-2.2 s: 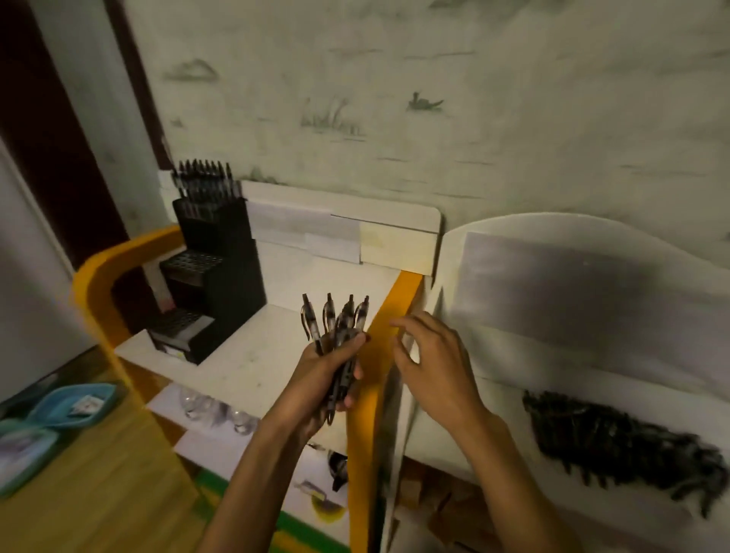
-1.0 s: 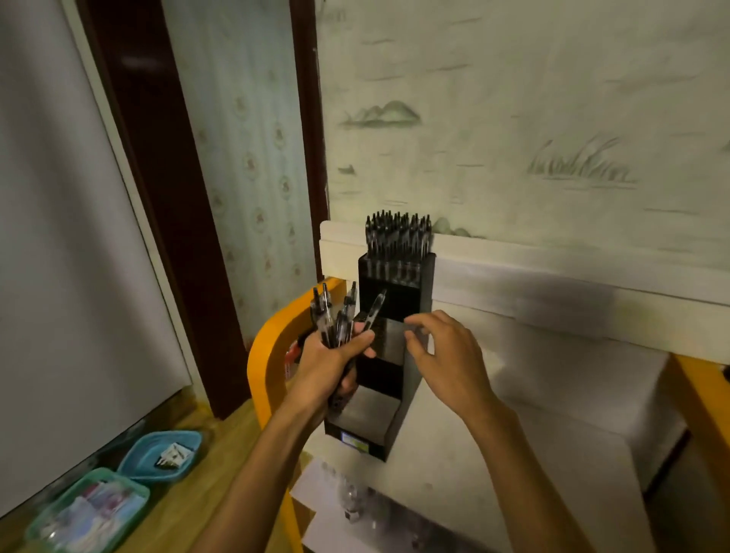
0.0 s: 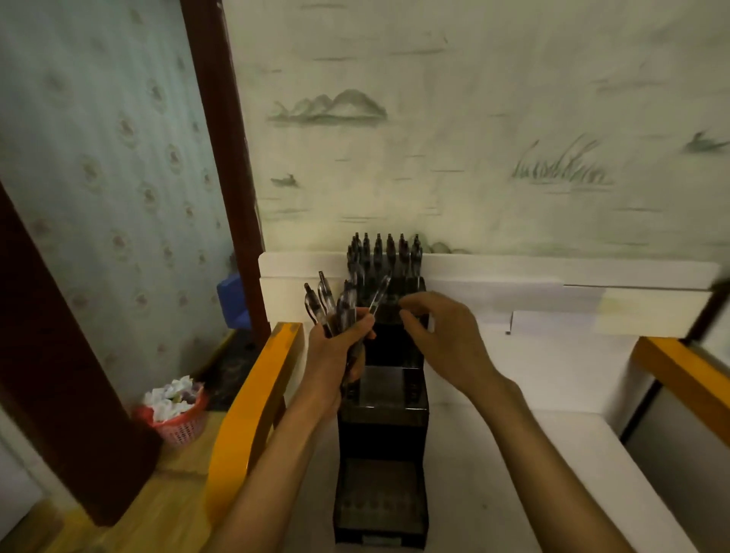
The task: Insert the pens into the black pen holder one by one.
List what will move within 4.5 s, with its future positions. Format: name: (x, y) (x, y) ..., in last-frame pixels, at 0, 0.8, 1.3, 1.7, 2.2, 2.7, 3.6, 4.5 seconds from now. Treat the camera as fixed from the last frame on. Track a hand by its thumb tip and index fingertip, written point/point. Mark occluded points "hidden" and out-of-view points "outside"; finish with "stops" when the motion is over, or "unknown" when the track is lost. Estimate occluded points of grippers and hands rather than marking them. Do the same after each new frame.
bunch of black pens: (339, 320) (326, 305) (321, 302) (321, 302) (334, 305) (342, 307) (324, 306) (339, 308)
black click pen: (374, 308) (405, 257) (399, 257) hidden hidden hidden hidden hidden
black click pen: hidden hidden hidden hidden hidden (376, 296) (410, 259) hidden
left hand: (369, 317)/(372, 319) (342, 311)/(352, 319) (338, 303)/(351, 305) (337, 300)/(350, 304) (355, 307)/(362, 306) (366, 307)/(374, 305) (335, 305)/(349, 302) (361, 305)/(374, 301)
right hand: (402, 311)/(398, 301) (417, 244)/(410, 246) (400, 246)/(400, 240) (394, 270)/(394, 275) (387, 272)/(386, 281) (378, 275)/(377, 285) (412, 244)/(411, 239) (392, 275)/(390, 276)

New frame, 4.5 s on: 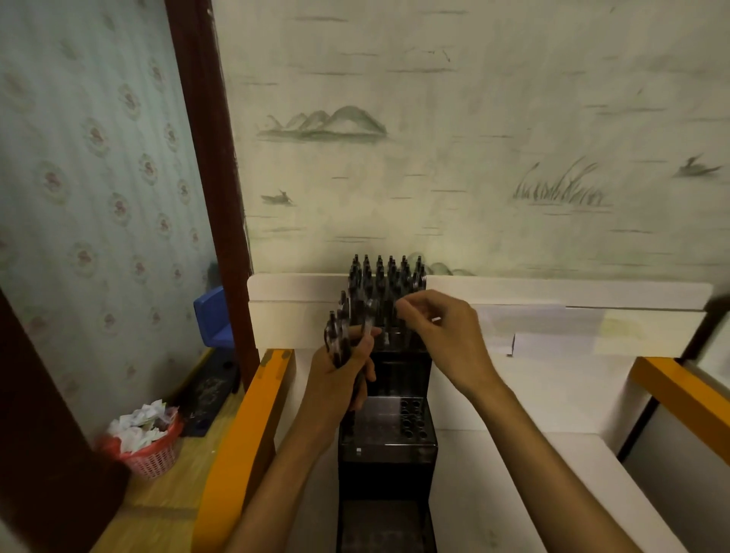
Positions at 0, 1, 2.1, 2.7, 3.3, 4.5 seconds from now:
bunch of black pens: (342, 340) (341, 338) (334, 347) (320, 364) (305, 363) (299, 354)
black click pen: hidden hidden hidden (352, 351) (358, 363) (352, 379)
left hand: (368, 337)/(380, 331) (358, 339)/(359, 355) (350, 343)/(360, 352) (349, 366)/(355, 372) (317, 369)/(322, 384) (307, 364)/(315, 377)
right hand: (400, 302)/(397, 303) (450, 262)/(443, 253) (420, 306)/(416, 298) (359, 338)/(356, 333) (367, 342)/(371, 334) (353, 360)/(358, 350)

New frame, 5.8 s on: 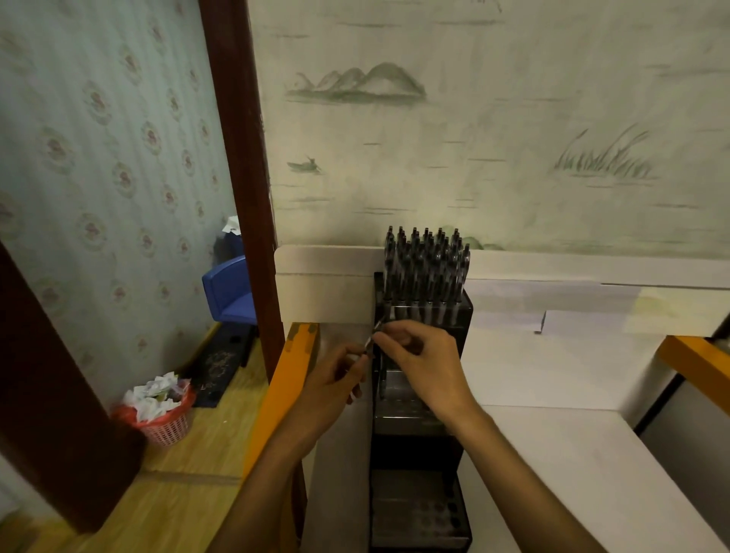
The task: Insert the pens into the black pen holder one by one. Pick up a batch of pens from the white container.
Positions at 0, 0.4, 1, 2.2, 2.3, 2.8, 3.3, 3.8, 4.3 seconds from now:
black click pen: (370, 344) (388, 340) (398, 349) hidden hidden hidden hidden hidden hidden
left hand: (362, 357)/(370, 355) (368, 362)/(377, 354) (363, 371)/(363, 355) (462, 387)/(464, 364) (513, 404)/(512, 378) outside outside outside outside
right hand: (379, 338)/(376, 329) (401, 319)/(398, 311) (401, 336)/(402, 319) (496, 390)/(499, 370) (546, 408)/(545, 387) outside outside outside outside

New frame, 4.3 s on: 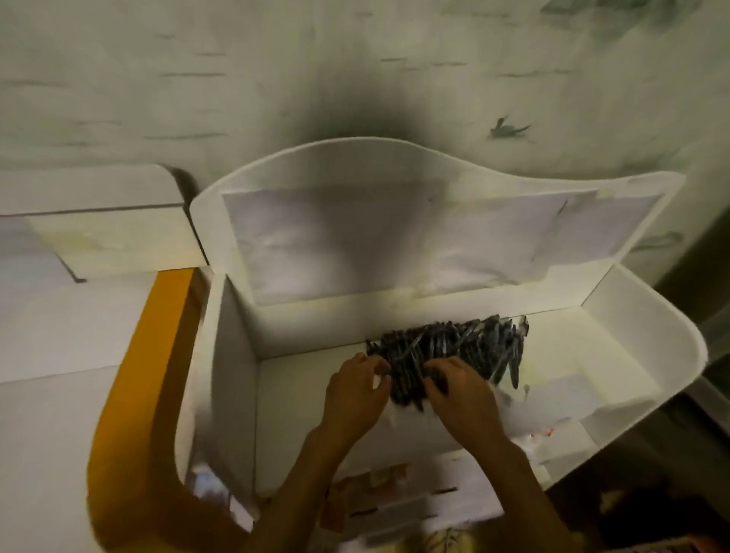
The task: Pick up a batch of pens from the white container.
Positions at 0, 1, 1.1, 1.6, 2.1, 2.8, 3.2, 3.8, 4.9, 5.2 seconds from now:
bunch of black pens: hidden hidden hidden (379, 355) (368, 351) (373, 356) (359, 354) (359, 329) (359, 339) (350, 345)
left hand: (389, 372)/(390, 367) (407, 369)/(394, 376) (408, 363)/(391, 370) (403, 358)/(386, 365) (376, 357)/(368, 371) (398, 364)/(363, 370) (370, 365)/(360, 373) (390, 331)/(377, 340) (389, 323)/(369, 351) (374, 349)/(368, 360)
right hand: (426, 381)/(425, 368) (453, 354)/(446, 346) (453, 352)/(447, 344) (451, 351)/(444, 344) (448, 348)/(441, 340) (449, 346)/(442, 339) (446, 344)/(438, 335) (435, 340)/(427, 334) stops

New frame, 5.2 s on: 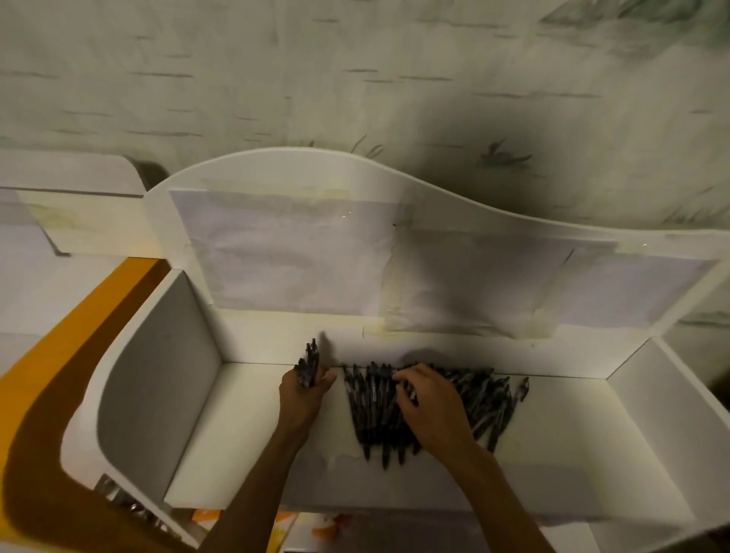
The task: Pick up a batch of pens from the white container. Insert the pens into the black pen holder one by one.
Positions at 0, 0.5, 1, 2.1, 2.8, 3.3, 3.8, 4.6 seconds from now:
bunch of black pens: (308, 367) (269, 345) (97, 348) outside outside outside outside outside
left hand: (333, 377)/(324, 388) (293, 337)/(287, 350) (141, 347)/(130, 376) outside outside outside outside outside
right hand: (398, 382)/(392, 376) (351, 356)/(346, 346) (199, 344)/(198, 324) outside outside outside outside outside

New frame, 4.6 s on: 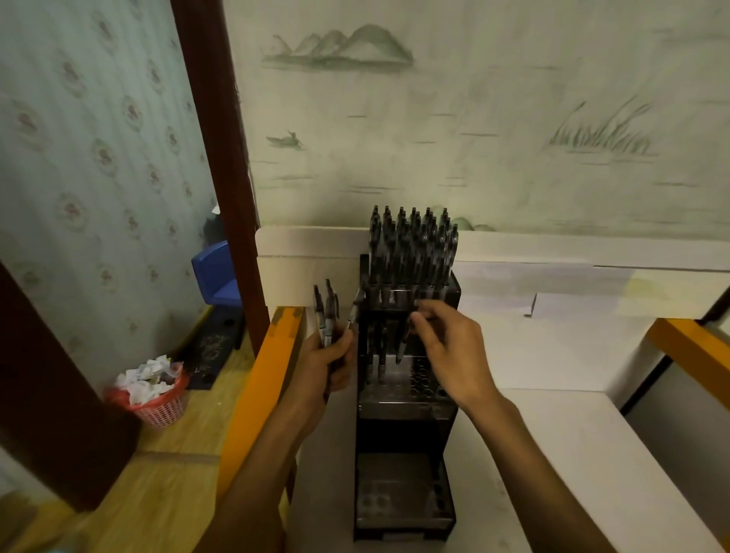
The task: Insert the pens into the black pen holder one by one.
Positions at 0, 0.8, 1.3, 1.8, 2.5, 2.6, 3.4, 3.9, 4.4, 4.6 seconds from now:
bunch of black pens: (332, 326) (340, 330) (347, 338) (338, 333) (341, 335) (342, 335) (340, 341) (344, 342) (341, 338) (331, 331)
black click pen: (407, 331) (389, 351) hidden hidden hidden hidden hidden hidden hidden hidden
black click pen: hidden hidden (385, 327) (424, 323) (415, 339) (415, 340) (403, 355) hidden hidden hidden
black click pen: hidden hidden hidden hidden hidden hidden (379, 333) (386, 335) (412, 325) (434, 328)
left hand: (352, 334)/(359, 330) (358, 338)/(372, 343) (367, 344)/(379, 349) (358, 336)/(353, 357) (357, 336)/(369, 338) (358, 336)/(370, 334) (368, 348)/(375, 342) (370, 347)/(376, 350) (363, 341)/(369, 353) (359, 338)/(350, 364)
right hand: (414, 315)/(413, 299) (408, 332)/(406, 340) (399, 318)/(389, 316) (441, 301)/(438, 291) (421, 323)/(420, 307) (419, 326)/(418, 310) (418, 334)/(418, 339) (400, 329)/(392, 322) (432, 305)/(426, 301) (446, 305)/(445, 298)

